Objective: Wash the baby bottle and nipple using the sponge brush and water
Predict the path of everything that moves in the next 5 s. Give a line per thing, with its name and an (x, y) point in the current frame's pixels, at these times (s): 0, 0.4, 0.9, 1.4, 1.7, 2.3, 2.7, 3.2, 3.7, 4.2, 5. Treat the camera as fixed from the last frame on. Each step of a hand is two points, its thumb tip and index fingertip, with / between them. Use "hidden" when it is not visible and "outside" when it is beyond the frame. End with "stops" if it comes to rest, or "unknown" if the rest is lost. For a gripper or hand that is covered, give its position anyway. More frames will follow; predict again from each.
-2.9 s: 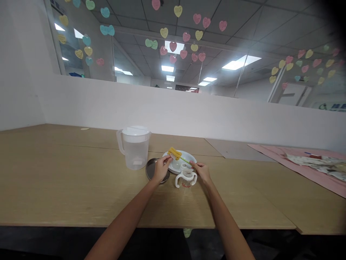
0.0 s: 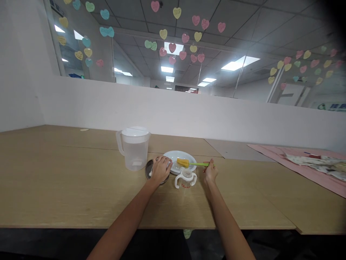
left hand: (170, 162)/(171, 160) (175, 168)/(176, 166) (177, 169)/(179, 162) (171, 168)/(178, 156) (174, 166)/(176, 156) (176, 166)/(175, 156) (177, 168)/(178, 157) (178, 167)/(178, 157) (177, 167)/(176, 156) stops

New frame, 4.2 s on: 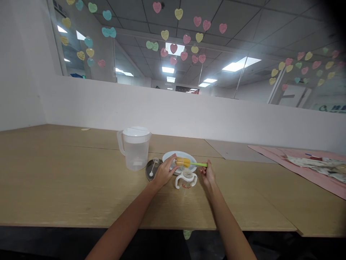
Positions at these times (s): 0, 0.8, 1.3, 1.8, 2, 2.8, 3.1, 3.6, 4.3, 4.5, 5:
clear bottle cap: (180, 162) (175, 161) (174, 161) (176, 161) (176, 161) (160, 162) (158, 162) stops
left hand: (177, 167)/(177, 156) (176, 165)/(176, 156) (176, 165)/(174, 154) (176, 165)/(175, 156) (175, 164)/(174, 156) (163, 161)/(164, 154) (160, 163)/(159, 156) (159, 167)/(161, 162) (175, 168)/(176, 169) stops

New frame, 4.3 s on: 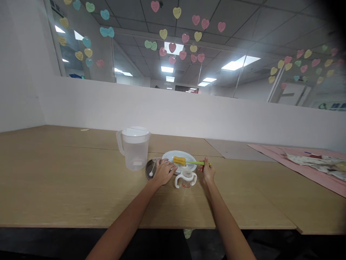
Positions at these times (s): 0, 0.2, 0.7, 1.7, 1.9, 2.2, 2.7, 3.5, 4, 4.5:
clear silicone nipple: (176, 166) (176, 166) (175, 166) (171, 161) stops
left hand: (175, 167)/(176, 169) (176, 167)/(177, 168) (177, 167)/(177, 168) (171, 162)/(172, 160) stops

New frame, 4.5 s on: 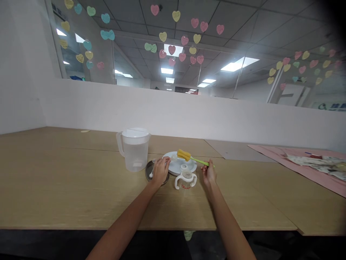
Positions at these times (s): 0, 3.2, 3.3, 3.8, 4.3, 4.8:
clear silicone nipple: (170, 160) (171, 160) (170, 160) (172, 160) (170, 160) (161, 159)
left hand: (170, 161)/(171, 160) (169, 161)/(171, 158) (169, 161)/(171, 158) (168, 162)/(172, 160) (166, 163)/(171, 161) (158, 165)/(163, 159)

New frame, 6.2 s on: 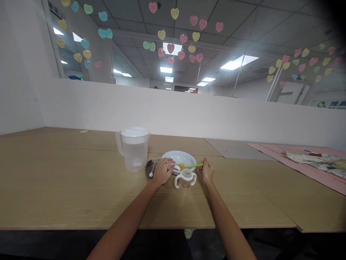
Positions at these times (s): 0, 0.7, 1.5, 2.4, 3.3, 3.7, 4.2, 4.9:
white bottle collar ring: (176, 169) (176, 166) (174, 163) (175, 161) (159, 166) (160, 170) stops
left hand: (173, 165)/(176, 164) (174, 169)/(175, 163) (176, 167)/(175, 159) (175, 164)/(173, 158) (161, 167)/(160, 159) (161, 173)/(159, 163) (159, 175)/(158, 166) (175, 181)/(174, 168)
right hand: (205, 156)/(201, 163) (208, 158)/(205, 164) stops

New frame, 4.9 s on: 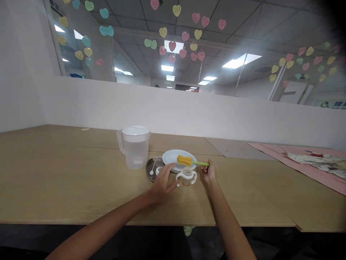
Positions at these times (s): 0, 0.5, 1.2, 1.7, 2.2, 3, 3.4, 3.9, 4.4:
yellow sponge brush with green handle: (194, 162) (192, 163) (194, 163) (198, 157) (189, 160) (183, 164) (189, 161) hidden hidden
baby bottle with white handles: (186, 178) (186, 178) (193, 185) (167, 161) (164, 160) (169, 162) (164, 159) (162, 158) (169, 162)
left hand: (176, 180)/(175, 166) (193, 184)/(182, 165) (198, 194)/(192, 173) (174, 164)/(170, 154) (168, 162)/(172, 154) (171, 165)/(180, 160) (165, 161)/(176, 157) (165, 160)/(169, 151) (174, 166)/(166, 155)
right hand: (209, 159)/(207, 163) (209, 159)/(207, 164) (209, 160)/(208, 164) (208, 156)/(206, 161) (204, 155)/(201, 160) (194, 162)/(191, 163) (205, 156)/(202, 160) unknown

